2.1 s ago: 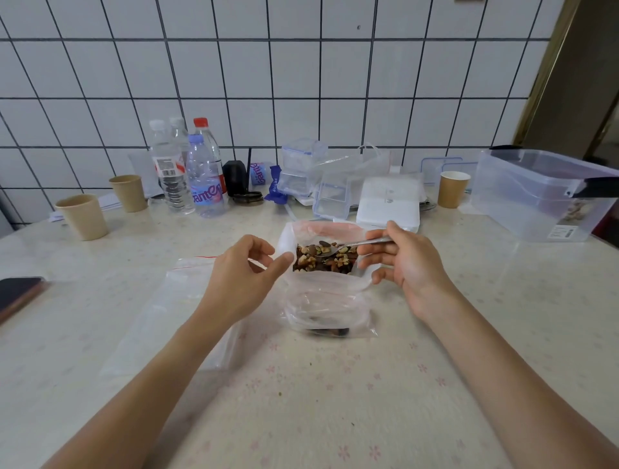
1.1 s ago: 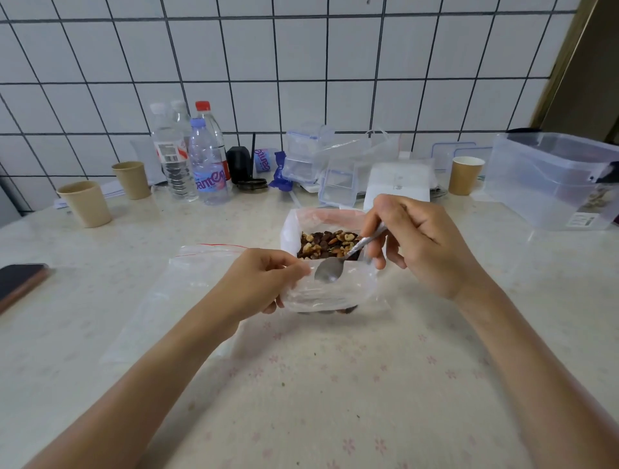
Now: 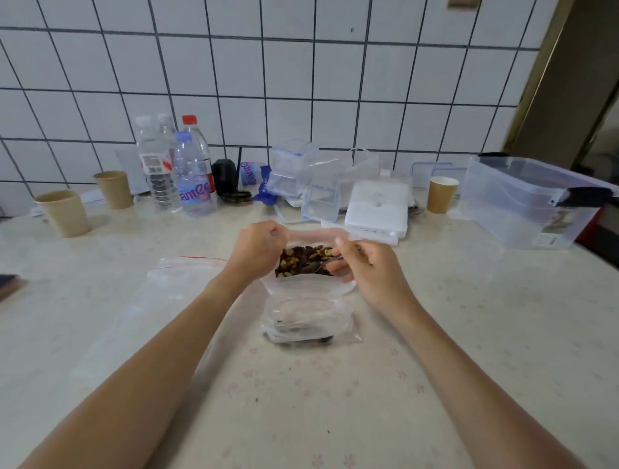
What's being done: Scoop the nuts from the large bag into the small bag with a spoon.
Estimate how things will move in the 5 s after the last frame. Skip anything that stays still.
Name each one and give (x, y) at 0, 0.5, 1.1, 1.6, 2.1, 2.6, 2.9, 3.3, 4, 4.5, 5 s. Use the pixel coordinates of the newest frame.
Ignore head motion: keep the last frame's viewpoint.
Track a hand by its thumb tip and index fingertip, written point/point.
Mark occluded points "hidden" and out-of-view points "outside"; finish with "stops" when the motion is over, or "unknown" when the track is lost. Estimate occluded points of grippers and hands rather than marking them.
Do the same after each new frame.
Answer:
metal spoon: (329, 259) (322, 263) (343, 250) (358, 249) (343, 271) (352, 252) (349, 257) (328, 263) (320, 262) (336, 250) (357, 247)
small clear zip bag: (309, 321) (309, 321) (309, 321) (309, 321) (310, 308) (310, 317) stops
left hand: (283, 232)/(285, 242) (291, 215)/(300, 221) (293, 211)/(297, 200) (291, 276)/(283, 287) (293, 276)/(294, 282) (279, 256)/(262, 277) (279, 241)/(252, 237) (272, 245)/(285, 245) (272, 238)/(289, 245) (266, 236)/(276, 237) (276, 250)/(269, 263)
right hand: (341, 239)/(331, 253) (343, 247)/(328, 257) (374, 231)/(350, 245) (385, 211)/(364, 240) (366, 210)/(355, 253) (391, 208)/(369, 240) (376, 218)/(363, 251) (345, 243)/(332, 257) (347, 250)/(328, 258) (361, 240)/(339, 247) (390, 212)/(370, 236)

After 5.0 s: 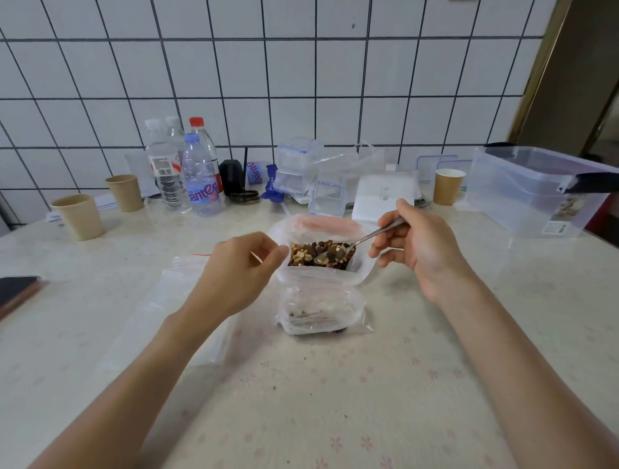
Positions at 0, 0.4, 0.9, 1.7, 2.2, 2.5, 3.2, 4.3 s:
metal spoon: (366, 239) (365, 268) (362, 253) (339, 259) (340, 261) (343, 258) (353, 236) (350, 241)
left hand: (286, 244)/(280, 257) (308, 288)/(306, 291) (302, 270)/(287, 286) (291, 271)/(282, 264) (292, 260)/(285, 252) (291, 258)/(284, 248) (290, 256)/(276, 273) (295, 268)/(286, 283)
right hand: (397, 203)/(378, 228) (371, 207)/(371, 247) (399, 189)/(383, 228) (357, 233)/(348, 252) (361, 243)/(345, 256) (366, 243)/(349, 254) (386, 212)/(366, 230) (388, 195)/(373, 226)

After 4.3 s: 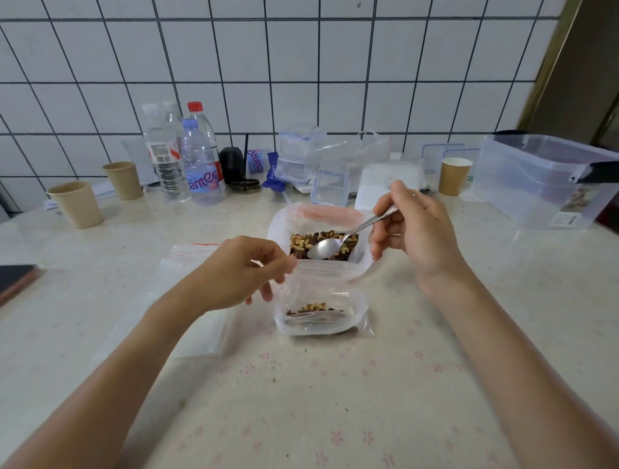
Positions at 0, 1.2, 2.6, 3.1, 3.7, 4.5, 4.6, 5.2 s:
metal spoon: (353, 232) (342, 248) (360, 224) (362, 263) (364, 258) (348, 251) stops
left hand: (296, 259)/(287, 274) (293, 246)/(291, 230) (294, 243)/(287, 254) (310, 275)/(312, 279) (315, 275)/(313, 280) (304, 269)/(284, 255) (304, 271)/(286, 254) (296, 255)/(287, 238)
right hand: (394, 184)/(377, 216) (358, 232)/(345, 245) (397, 197)/(376, 217) (373, 202)/(373, 241) (387, 184)/(385, 228) (365, 216)/(356, 244) (362, 222)/(350, 246) (370, 234)/(352, 247)

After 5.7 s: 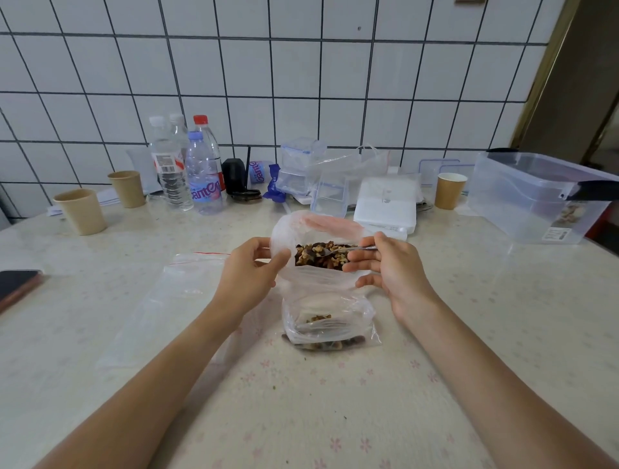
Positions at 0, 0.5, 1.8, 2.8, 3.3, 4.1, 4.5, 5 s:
metal spoon: (348, 250) (371, 244) (361, 249) (341, 262) (350, 256) (362, 275) (367, 287) (357, 251)
left hand: (286, 246)/(277, 242) (304, 263)/(293, 281) (283, 236)/(266, 251) (292, 258)/(291, 246) (283, 242)/(284, 234) (311, 285)/(300, 295) (305, 286)/(304, 286) (297, 256)/(281, 268)
right hand: (377, 236)/(359, 246) (404, 203)/(391, 230) (392, 217)/(379, 240) (359, 246)/(346, 261) (376, 240)/(358, 253) (378, 220)/(378, 250) (364, 213)/(375, 260) (395, 206)/(384, 236)

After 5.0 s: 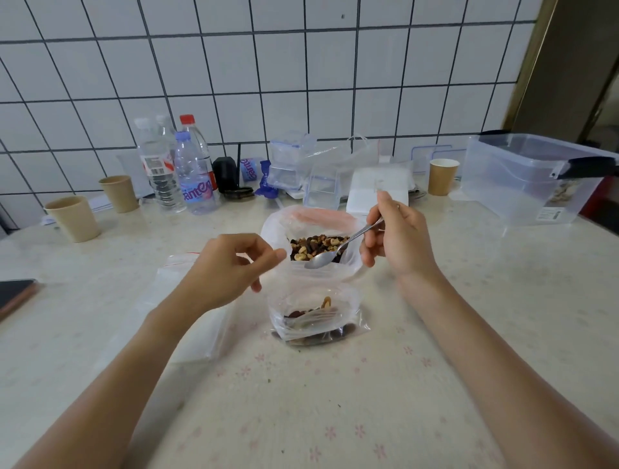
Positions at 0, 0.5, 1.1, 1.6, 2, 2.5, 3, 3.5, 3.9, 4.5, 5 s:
metal spoon: (346, 243) (336, 246) (335, 249) (340, 249) (337, 250) (351, 232) (348, 257) (335, 261) (344, 243) (345, 233) (342, 246)
left hand: (286, 251)/(272, 264) (299, 219)/(280, 213) (291, 219)/(294, 231) (289, 223)/(291, 219) (288, 219)/(289, 213) (282, 217)/(275, 204) (302, 281)/(291, 296) (297, 273)/(297, 281) (285, 257)/(273, 280) (286, 247)/(278, 265) (285, 255)/(278, 272)
right hand: (381, 195)/(372, 226) (358, 216)/(352, 236) (350, 234)/(338, 244) (354, 237)/(341, 246) (359, 239)/(344, 246) (386, 213)/(365, 226) (369, 206)/(359, 234) (358, 201)/(348, 234) (379, 207)/(361, 226) (368, 205)/(361, 220) (348, 230)/(344, 243)

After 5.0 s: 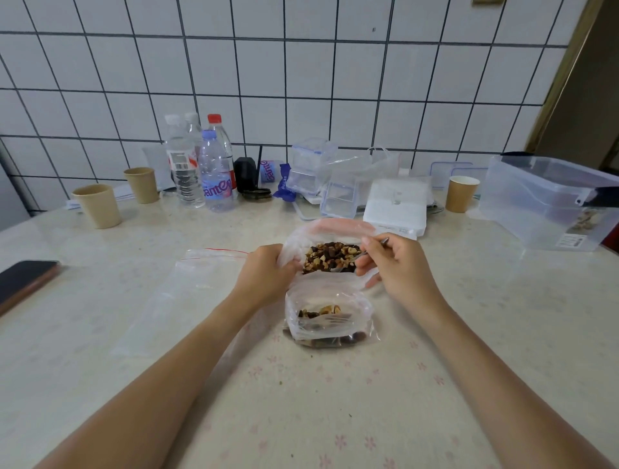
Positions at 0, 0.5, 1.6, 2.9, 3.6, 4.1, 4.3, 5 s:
metal spoon: (360, 254) (346, 257) (366, 237) (375, 258) (356, 259) (351, 262) (352, 261) (362, 244)
left hand: (301, 258)/(293, 274) (302, 250)/(301, 258) (299, 237)/(280, 226) (325, 268)/(313, 277) (305, 276)/(289, 259) (299, 265)/(300, 246) (302, 251)/(299, 239) (297, 242)/(276, 226)
right hand: (368, 239)/(362, 251) (368, 246)/(353, 252) (407, 225)/(384, 233) (409, 195)/(397, 232) (373, 233)/(362, 253) (367, 250)/(355, 259) (369, 251)/(355, 260) (393, 230)/(374, 242)

